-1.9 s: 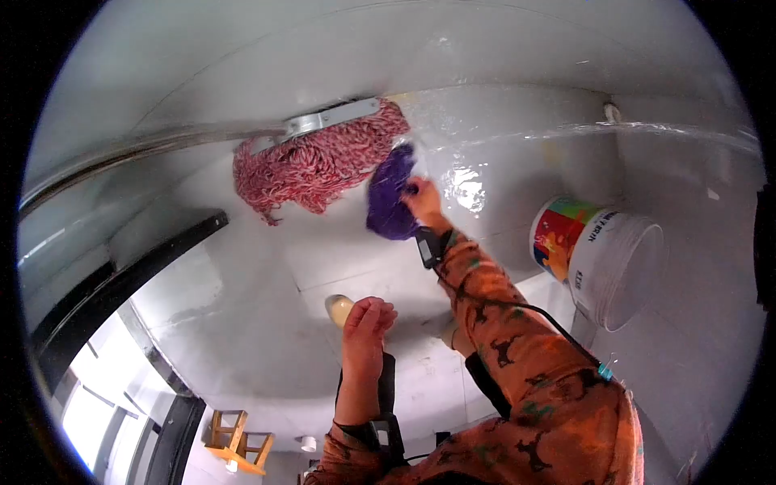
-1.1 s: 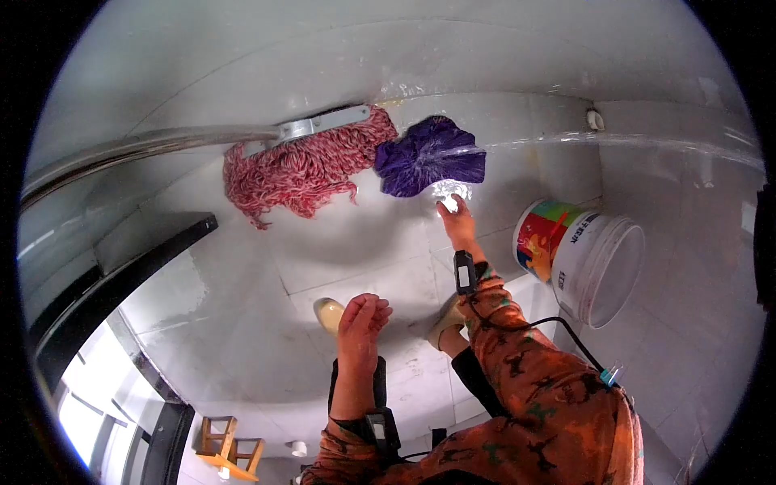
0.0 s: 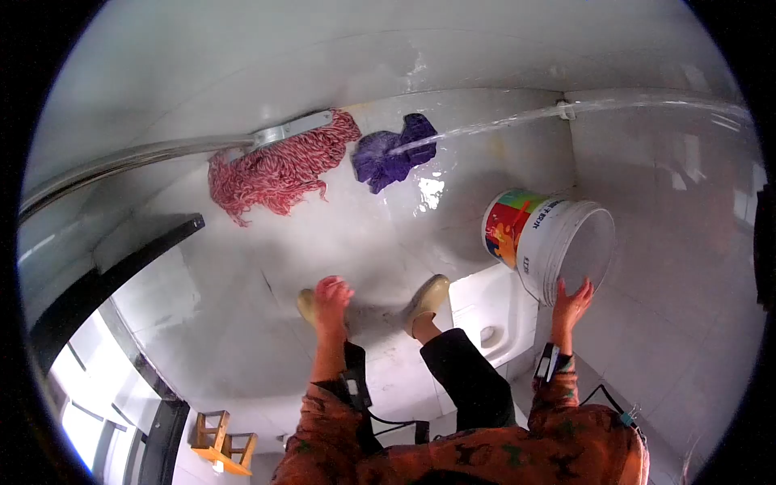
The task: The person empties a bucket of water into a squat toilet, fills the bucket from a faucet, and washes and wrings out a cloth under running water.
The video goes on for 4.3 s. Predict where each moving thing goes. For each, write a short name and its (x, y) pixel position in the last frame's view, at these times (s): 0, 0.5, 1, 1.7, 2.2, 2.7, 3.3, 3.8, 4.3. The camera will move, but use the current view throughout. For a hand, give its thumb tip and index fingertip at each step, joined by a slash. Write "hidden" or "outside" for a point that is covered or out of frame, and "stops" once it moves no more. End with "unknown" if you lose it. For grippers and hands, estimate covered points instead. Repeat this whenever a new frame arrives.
purple cloth: (394, 153) (410, 145) (404, 293) (552, 201) (629, 294) (672, 373) (706, 407) (689, 428) (672, 480)
left hand: (339, 286)/(338, 280) (384, 305)/(376, 293) (350, 250)/(392, 248) (378, 93)/(454, 106) (497, 169)/(486, 148) (642, 332)/(638, 289) (705, 356)/(706, 338) (610, 405)/(623, 365) (667, 440)/(665, 387)
right hand: (567, 284)/(588, 276) (390, 175)/(403, 149) (404, 329)/(404, 312) (465, 213)/(483, 178) (567, 216)/(542, 182) (659, 247)/(640, 244) (718, 310)/(694, 329) outside/(636, 466) (620, 455)/(635, 440)

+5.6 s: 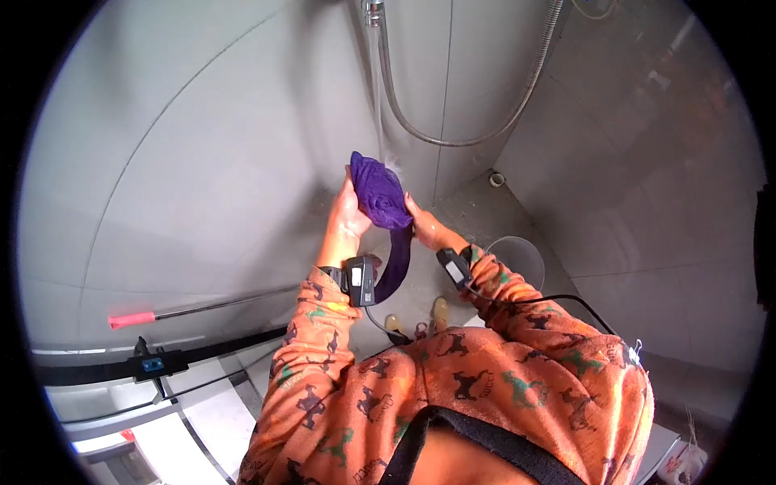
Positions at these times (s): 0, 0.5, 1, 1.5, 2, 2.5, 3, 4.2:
purple cloth: (382, 200) (383, 196) (406, 182) (368, 190) (383, 190) (377, 194) (371, 210) (363, 180)
left hand: (350, 166)/(377, 166) (331, 185)/(360, 189) (370, 159)/(397, 158) (342, 177)/(362, 177) (383, 176)/(371, 171) (352, 189)/(343, 196) (357, 195)/(364, 190) (327, 164)/(336, 161)
right hand: (402, 197)/(392, 204) (343, 231)/(341, 216) (419, 161)/(393, 170) (360, 204)/(370, 174) (390, 169)/(377, 184) (379, 171)/(375, 165) (370, 184)/(378, 187) (442, 198)/(446, 190)

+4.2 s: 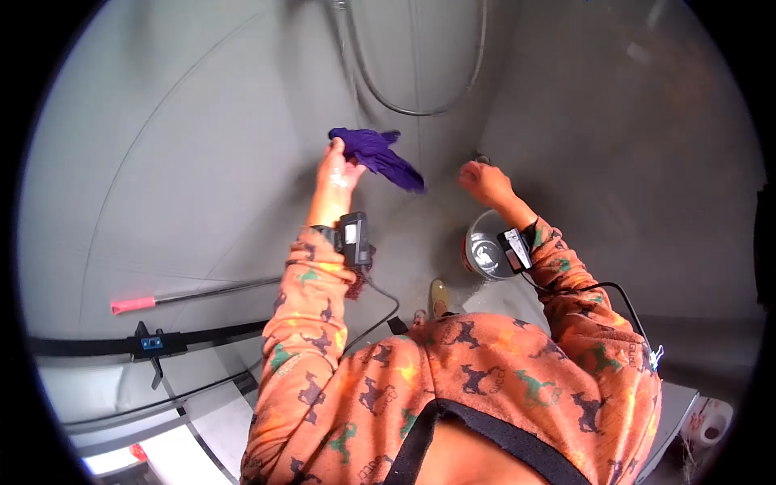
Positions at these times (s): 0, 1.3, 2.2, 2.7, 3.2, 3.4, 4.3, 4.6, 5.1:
purple cloth: (375, 155) (445, 120) (390, 239) (446, 212) (447, 210) (450, 210) (461, 212) (453, 223) (441, 237)
white plastic bucket with colorful label: (496, 244) (449, 198) (424, 257) stops
left hand: (334, 136)/(345, 133) (434, 108)/(428, 107) (379, 233)/(380, 230) (436, 202)/(441, 199) (442, 202)/(446, 204) (443, 204)/(446, 206) (444, 196)/(453, 195) (432, 202)/(451, 202) (439, 227)/(446, 224)
right hand: (461, 179)/(466, 170) (468, 212)/(466, 216) (410, 287)/(410, 281) (470, 282)/(474, 279) (454, 191)/(455, 186) (387, 199)/(385, 191) (496, 223)/(492, 223) (472, 213)/(458, 211) (444, 207)/(445, 210)

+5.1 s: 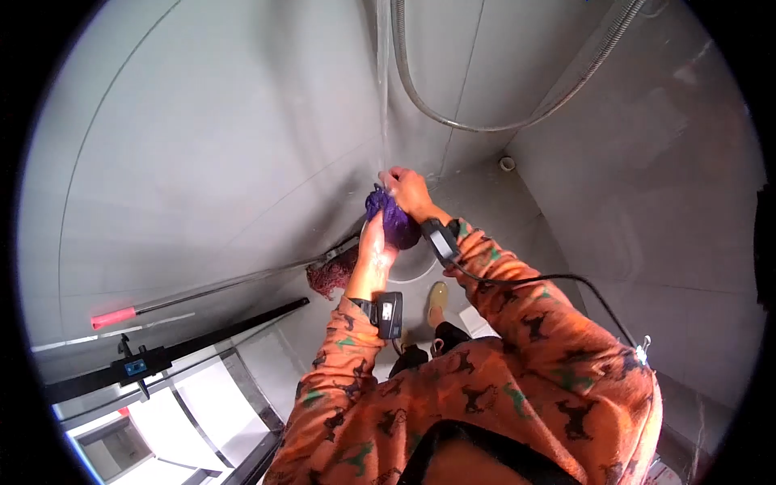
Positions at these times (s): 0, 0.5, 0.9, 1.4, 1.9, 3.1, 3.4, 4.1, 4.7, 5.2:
purple cloth: (392, 219) (381, 210) (406, 236) (381, 213) (354, 228) (387, 207) (404, 217) (386, 211) (394, 209) (411, 263)
left hand: (385, 205)/(397, 199) (351, 196)/(380, 189) (356, 224)/(379, 217) (360, 199)/(380, 197) (350, 216)/(371, 212) (364, 185)/(382, 184) (386, 188)/(394, 188) (369, 185)/(384, 186) (376, 167)/(383, 177) (374, 189)/(387, 191)
right hand: (383, 175)/(389, 180) (399, 190)/(379, 191) (346, 252)/(345, 247) (380, 180)/(383, 188) (340, 245)/(349, 232) (384, 179)/(389, 178) (403, 184)/(394, 194) (381, 178)/(387, 183) (400, 168)/(392, 174) (376, 192)/(383, 194)

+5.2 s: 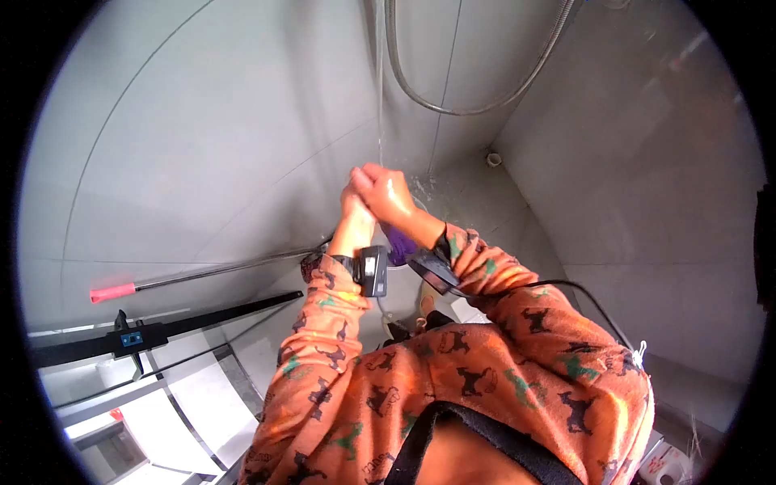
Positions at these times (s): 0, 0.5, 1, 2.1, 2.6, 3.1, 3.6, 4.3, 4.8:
purple cloth: (398, 242) (390, 199) (359, 185) (375, 229) (379, 210) (383, 194) (389, 196) (353, 196) (380, 189)
left hand: (359, 169)/(373, 171) (340, 168)/(344, 169) (351, 175)/(368, 178) (382, 224)/(383, 211) (361, 177)/(373, 179) (360, 173)/(378, 171) (388, 184)/(387, 166) (340, 174)/(356, 175) (356, 164)/(368, 164)
right hand: (360, 171)/(368, 174) (374, 174)/(371, 165) (355, 177)/(362, 170) outside (415, 137)/(417, 137) (365, 156)/(372, 166) (386, 168)/(379, 178) (354, 181)/(363, 185) (381, 146)/(376, 149)

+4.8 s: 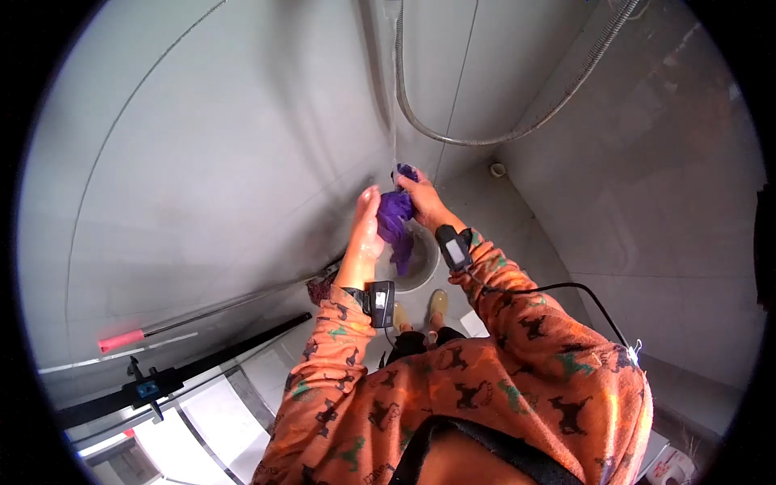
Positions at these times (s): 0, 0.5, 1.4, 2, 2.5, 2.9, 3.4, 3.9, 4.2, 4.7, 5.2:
purple cloth: (396, 216) (371, 222) (393, 231) (401, 224) (397, 221) (410, 235) (372, 215) (376, 218) (387, 211) (393, 227) (391, 232)
left hand: (377, 192)/(387, 192) (358, 205)/(376, 209) (370, 198)/(387, 197) (409, 222)/(412, 228) (378, 193)/(389, 195) (400, 204)/(406, 211) (349, 203)/(370, 201) (358, 192)/(371, 195) (363, 180)/(373, 182) (380, 199)/(395, 200) (378, 210)/(392, 204)
right hand: (399, 176)/(392, 178) (362, 206)/(370, 210) (374, 191)/(383, 197) (390, 198)/(385, 206) (390, 195)/(397, 201) (409, 198)/(401, 207) (360, 240)/(367, 227) (380, 194)/(383, 199) (380, 197)/(380, 193) (371, 184)/(381, 191) (358, 232)/(360, 222)

